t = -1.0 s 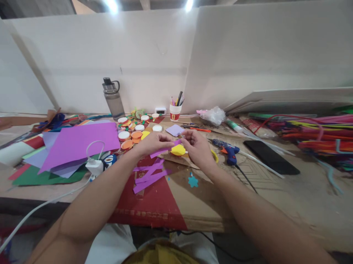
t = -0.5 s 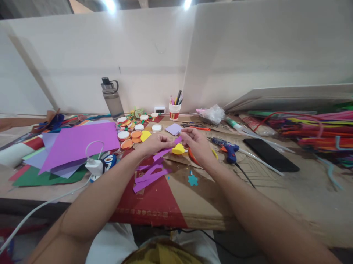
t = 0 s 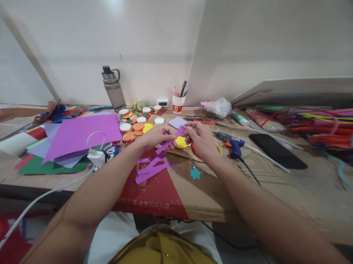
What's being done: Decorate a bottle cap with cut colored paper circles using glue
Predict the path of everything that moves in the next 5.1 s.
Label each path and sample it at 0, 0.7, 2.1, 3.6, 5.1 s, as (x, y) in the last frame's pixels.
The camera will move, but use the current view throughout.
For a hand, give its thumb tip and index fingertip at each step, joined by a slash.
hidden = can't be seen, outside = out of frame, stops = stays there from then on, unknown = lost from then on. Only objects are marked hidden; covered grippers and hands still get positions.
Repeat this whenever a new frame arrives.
purple paper strip: (170, 140) (165, 132) (163, 125) (177, 137) (174, 143)
left hand: (178, 137)/(174, 139) (173, 129)/(169, 130) (167, 119)/(163, 121) (184, 135)/(183, 143) (183, 137)/(182, 142)
right hand: (185, 128)/(185, 127) (168, 166)/(165, 165) (167, 166)/(164, 164) (182, 132)/(190, 124) (186, 128)/(188, 132)

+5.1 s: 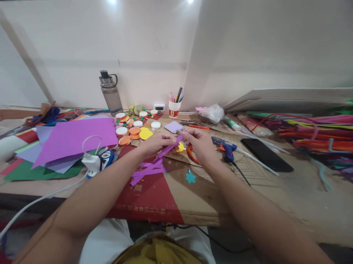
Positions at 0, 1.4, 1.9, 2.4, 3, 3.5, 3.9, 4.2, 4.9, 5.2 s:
purple paper strip: (170, 147) (169, 138) (163, 134) (156, 130) (156, 131) (154, 124) (155, 127) stops
scissors with red and yellow handles: (194, 153) (194, 153) (191, 147) (187, 147) (182, 146) (190, 140) (188, 142) stops
left hand: (179, 141)/(179, 146) (172, 137)/(168, 138) (165, 131)/(163, 132) (158, 125)/(157, 127) (159, 128)/(158, 130) (155, 121)/(154, 123) (158, 123)/(156, 125) stops
right hand: (182, 133)/(184, 137) (185, 128)/(185, 127) (195, 151)/(195, 147) unknown

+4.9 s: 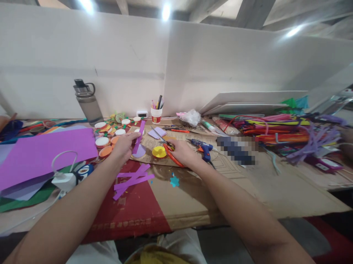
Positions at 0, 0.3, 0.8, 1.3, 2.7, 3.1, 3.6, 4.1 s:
scissors with red and yellow handles: (169, 149) (169, 149) (169, 149) (169, 149) (176, 148) (177, 149) (176, 148) (168, 148)
right hand: (166, 148)/(164, 145) (166, 148)/(164, 146) (166, 148)/(164, 146) (168, 148)/(166, 145) (176, 150)/(182, 147) (176, 151)/(182, 147) (177, 148)/(182, 142) (169, 150)/(160, 140)

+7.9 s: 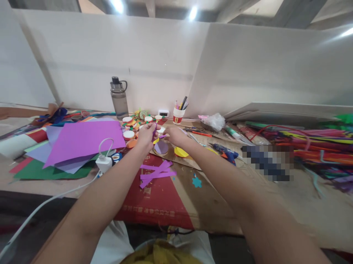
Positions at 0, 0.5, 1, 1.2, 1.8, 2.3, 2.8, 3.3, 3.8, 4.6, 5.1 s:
purple paper strip: (154, 131) (153, 131) (164, 135) (169, 137) (170, 138) (171, 138) (172, 139) (174, 138) (175, 135) (169, 133) (169, 134)
left hand: (158, 122)/(156, 125) (157, 127)/(156, 126) (168, 130)/(165, 128) (172, 132)/(169, 131) (174, 132)/(173, 130) (175, 133)/(174, 130) (175, 132)/(175, 129) (176, 135)/(179, 129) (175, 138)/(177, 135) (171, 134)/(170, 133) (170, 135)/(171, 133)
right hand: (165, 139)/(163, 136) (161, 135)/(162, 136) (176, 126)/(175, 125) (176, 130)/(175, 130) (176, 129)/(174, 129) (177, 130)/(175, 127) (176, 129)/(174, 127) (178, 129)/(178, 128) (179, 128)/(179, 127) (175, 135)/(176, 134) (179, 125)/(176, 129)

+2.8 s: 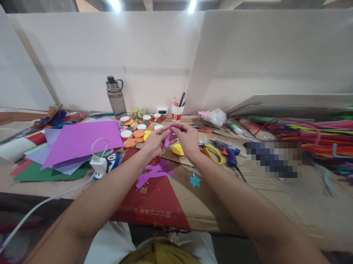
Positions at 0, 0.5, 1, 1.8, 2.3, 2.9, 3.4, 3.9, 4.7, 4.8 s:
purple paper strip: (168, 137) (170, 136) (172, 133) (166, 131) (166, 132) (171, 135) (171, 134) (168, 132) (164, 129) (164, 129)
scissors with red and yellow handles: (210, 151) (210, 151) (210, 151) (210, 151) (210, 151) (210, 151) (210, 151) (210, 151) (193, 143) (192, 146)
left hand: (171, 130)/(172, 127) (172, 133)/(175, 127) (172, 136)/(174, 133) (167, 132)/(167, 131) (167, 133)/(168, 131) (171, 134)/(172, 135) (170, 135)/(171, 135) (168, 133)/(168, 134) (163, 131)/(163, 130) (163, 131)/(162, 129)
right hand: (172, 127)/(170, 125) (174, 127)/(174, 126) (175, 126)/(176, 125) (173, 133)/(174, 132) (176, 123)/(173, 127) (174, 128)/(174, 130) (173, 128)/(174, 130) (182, 127)/(184, 131) (196, 144)/(190, 133) (194, 145)/(187, 134)

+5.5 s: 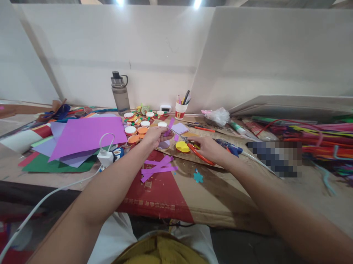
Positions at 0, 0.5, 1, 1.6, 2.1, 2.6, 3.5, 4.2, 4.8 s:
purple paper strip: (170, 127) (170, 127) (171, 128) (168, 135) (171, 132) (174, 134) (180, 139) (180, 135) (179, 135)
scissors with red and yellow handles: (192, 146) (191, 147) (192, 147) (198, 146) (202, 144) (212, 151) stops
left hand: (169, 130)/(168, 128) (169, 130)/(169, 130) (169, 132)/(169, 130) (170, 131)/(171, 131) (173, 129)/(171, 129) (178, 131)/(175, 131) (180, 138)/(181, 137) (185, 137)/(180, 138) (184, 134)/(179, 135)
right hand: (190, 147)/(185, 140) (190, 147)/(184, 141) (191, 149)/(183, 142) (193, 146)/(189, 143) (200, 144)/(204, 143) (183, 131)/(181, 132) (185, 135)/(186, 138) (191, 132)/(190, 134) (195, 133)/(194, 134)

